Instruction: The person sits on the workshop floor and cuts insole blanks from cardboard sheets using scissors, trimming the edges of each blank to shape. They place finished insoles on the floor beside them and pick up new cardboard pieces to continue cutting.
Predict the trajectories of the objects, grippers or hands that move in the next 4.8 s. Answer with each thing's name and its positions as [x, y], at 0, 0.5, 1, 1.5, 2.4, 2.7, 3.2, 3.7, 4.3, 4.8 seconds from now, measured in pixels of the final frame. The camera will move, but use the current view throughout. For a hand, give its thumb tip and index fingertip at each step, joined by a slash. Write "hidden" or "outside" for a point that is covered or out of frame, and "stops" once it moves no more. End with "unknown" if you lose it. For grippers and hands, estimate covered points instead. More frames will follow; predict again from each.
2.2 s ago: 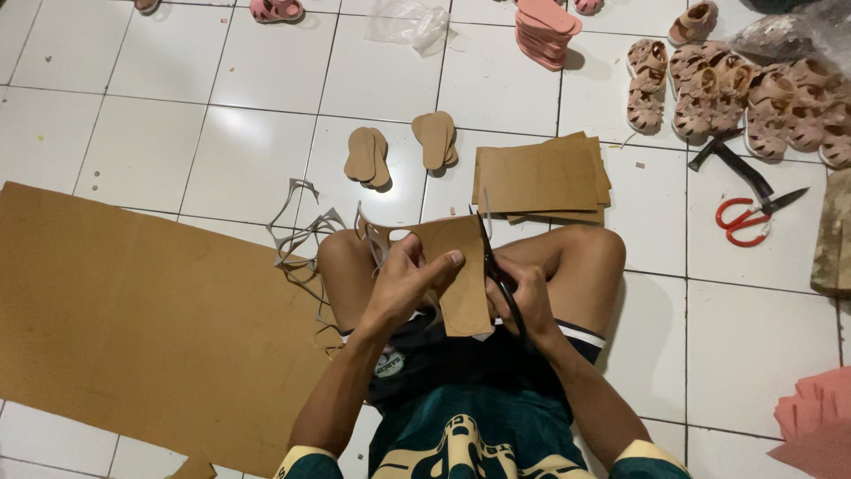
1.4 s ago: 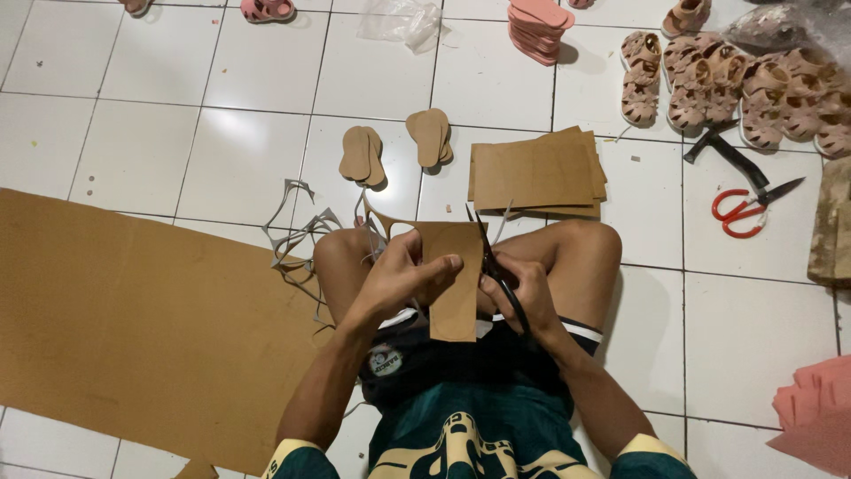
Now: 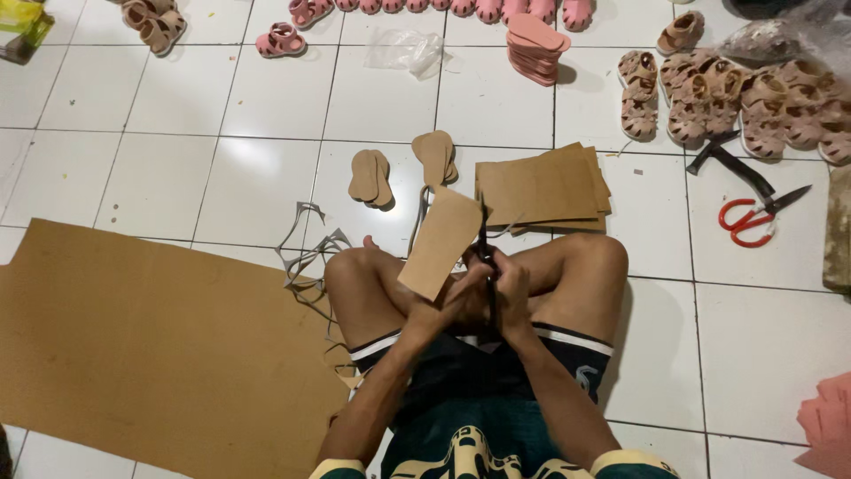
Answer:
cardboard insole blank: [440, 242] [426, 232] [422, 235] [424, 241] [420, 236] [419, 233] [424, 231] [417, 231] stops
cardboard offcut strip: [422, 210] [431, 186] [398, 171] [405, 180] [419, 171] [424, 169] [432, 164] [436, 168] [452, 170] [465, 180]
left hand: [469, 280]/[453, 246] [458, 243]/[460, 244] [448, 233]/[454, 222] [448, 239]/[446, 224] [445, 239]/[432, 207] [446, 238]/[439, 214] [445, 235]/[448, 234] [442, 236]/[442, 252] [435, 226]/[437, 231] [438, 234]/[443, 251]
right hand: [472, 255]/[482, 257] [464, 263]/[472, 253] [466, 257]/[462, 250] [469, 259]/[466, 254] [472, 271]/[467, 262] [475, 274]/[471, 265] [471, 267]/[470, 257] [470, 273]/[468, 263] stops

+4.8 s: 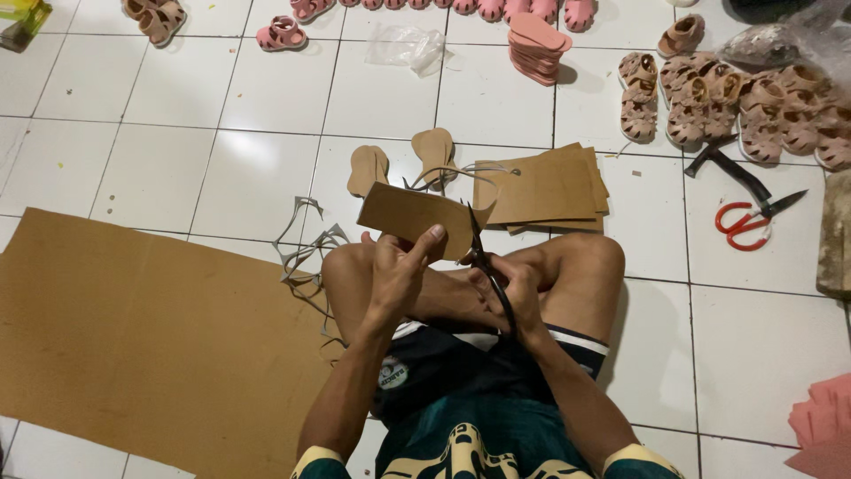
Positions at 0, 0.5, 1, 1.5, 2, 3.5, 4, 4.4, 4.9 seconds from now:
black scissors: [481, 259] [480, 262] [480, 262] [481, 265] [482, 265] [484, 278] [483, 282] [487, 284] [485, 292]
cardboard insole blank: [415, 220] [416, 217] [422, 222] [422, 218] [431, 220] [442, 234] [445, 243] [449, 251] [447, 257]
cardboard offcut strip: [465, 176] [486, 181] [490, 186] [499, 187] [509, 191] [502, 231] [488, 208] [500, 214] [479, 240]
left hand: [437, 229]/[442, 247] [436, 227]/[436, 229] [443, 238]/[442, 246] [442, 238]/[437, 238] [442, 234]/[434, 213] [447, 239]/[443, 218] [442, 232]/[439, 213] [447, 241]/[447, 224] [441, 232]/[441, 214]
right hand: [469, 273]/[468, 265] [468, 276]/[468, 275] [470, 275]/[475, 279] [468, 280]/[471, 276] [467, 273]/[473, 281] [468, 285]/[480, 290] [470, 285]/[469, 272] [471, 283]/[471, 277] [478, 293]/[472, 274]

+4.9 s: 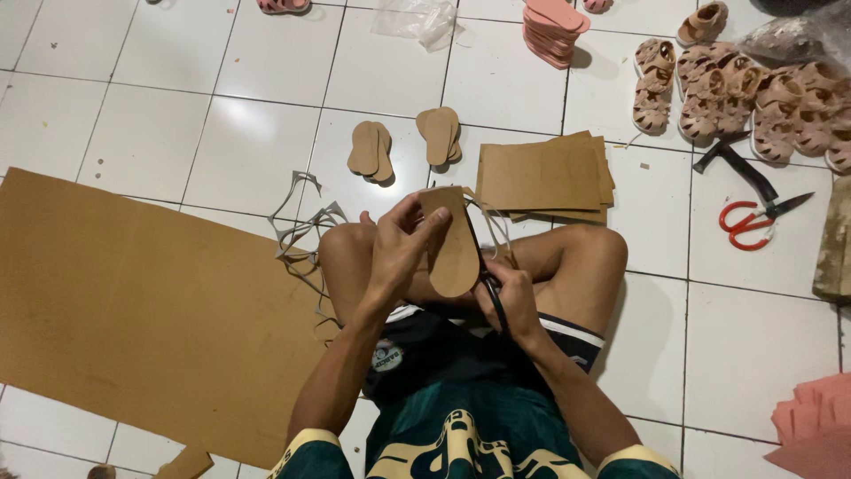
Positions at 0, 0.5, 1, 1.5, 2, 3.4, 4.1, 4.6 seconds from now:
black scissors: [487, 279] [494, 277] [496, 274] [496, 269] [492, 267] [470, 238] stops
cardboard insole blank: [451, 242] [461, 259] [465, 268] [466, 279] [456, 279] [415, 227] stops
cardboard offcut strip: [493, 229] [518, 215] stops
left hand: [446, 216]/[446, 197] [459, 230]/[460, 219] [466, 239]/[469, 230] [469, 248]/[473, 240] [469, 248]/[474, 241] [441, 211]/[421, 185] [447, 218]/[428, 190] [441, 222]/[425, 191]
right hand: [479, 280]/[474, 260] [482, 270]/[477, 259] [483, 272]/[480, 262] [485, 272]/[479, 256] [483, 278]/[482, 266] [459, 247]/[453, 235] [459, 240]/[452, 225] [460, 245]/[458, 230]

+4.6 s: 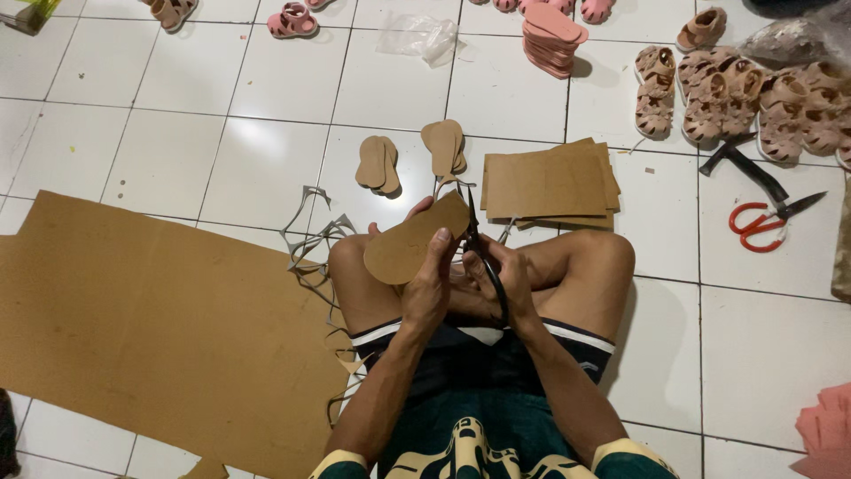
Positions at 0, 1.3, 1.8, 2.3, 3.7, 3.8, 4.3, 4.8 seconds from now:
black scissors: [479, 247] [478, 252] [476, 254] [475, 252] [476, 262] stops
cardboard insole blank: [415, 239] [411, 235] [411, 230] [409, 233] [409, 226] [410, 224] [407, 216] [410, 208]
left hand: [444, 231]/[428, 202] [438, 233]/[437, 213] [436, 227]/[441, 215] [432, 230]/[438, 230] [435, 237]/[435, 237] [436, 237]/[431, 238] [436, 236]/[429, 223] [433, 234]/[431, 223]
right hand: [463, 254]/[462, 239] [463, 260]/[458, 254] [460, 262]/[458, 256] [459, 259]/[459, 260] [464, 272]/[463, 267] stops

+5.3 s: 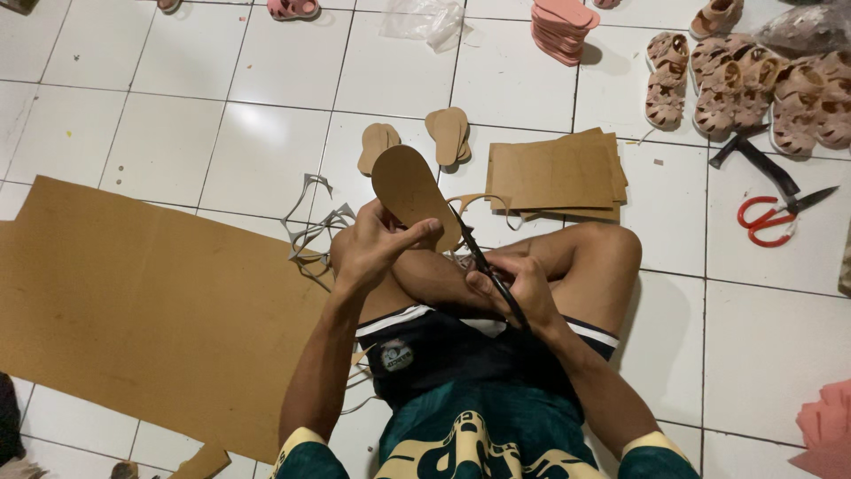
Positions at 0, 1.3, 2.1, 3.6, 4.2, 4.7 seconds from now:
black scissors: [481, 262] [508, 260] [505, 257] [503, 255] [504, 255] [516, 249]
cardboard insole blank: [414, 197] [390, 199] [379, 151] stops
rectangular cardboard sheet: [549, 174] [549, 174] [549, 174] [549, 174] [549, 174] [503, 197]
left hand: [434, 224]/[432, 211] [401, 212]/[381, 190] [413, 209]/[402, 199] [426, 210]/[421, 197] [505, 197]/[502, 194] [475, 224]/[471, 215]
right hand: [467, 276]/[472, 274] [493, 250]/[494, 271] [489, 248]/[491, 266] [509, 235]/[483, 246] [509, 238]/[483, 244] [503, 233]/[501, 246]

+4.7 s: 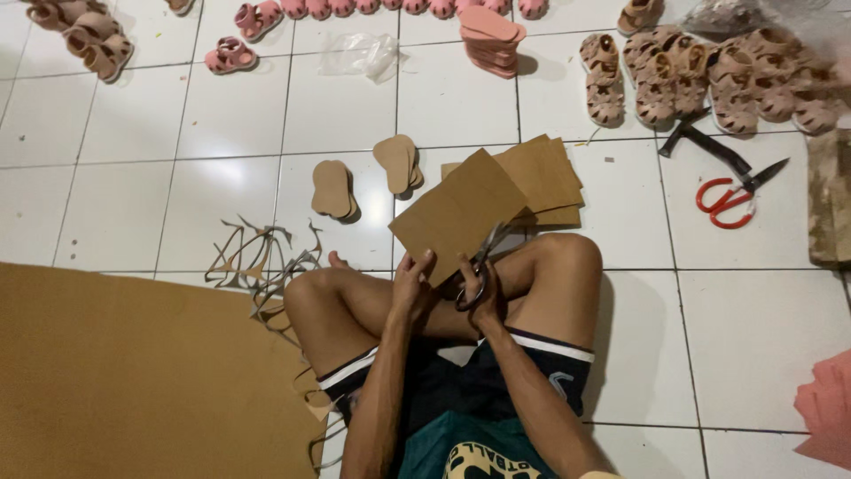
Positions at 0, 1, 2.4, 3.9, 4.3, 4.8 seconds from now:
black scissors: [477, 267] [462, 307] [498, 309] [516, 289] stops
rectangular cardboard sheet: [457, 216] [376, 208] [441, 253] [376, 196] [388, 199] [391, 201]
left hand: [431, 248]/[427, 239] [341, 261]/[333, 245] [384, 278]/[371, 264] [347, 250]/[352, 243] [363, 252]/[359, 234] [358, 249]/[360, 237]
right hand: [460, 253]/[463, 266] [452, 307]/[446, 305] [477, 310]/[481, 306] [505, 305]/[519, 280] stops

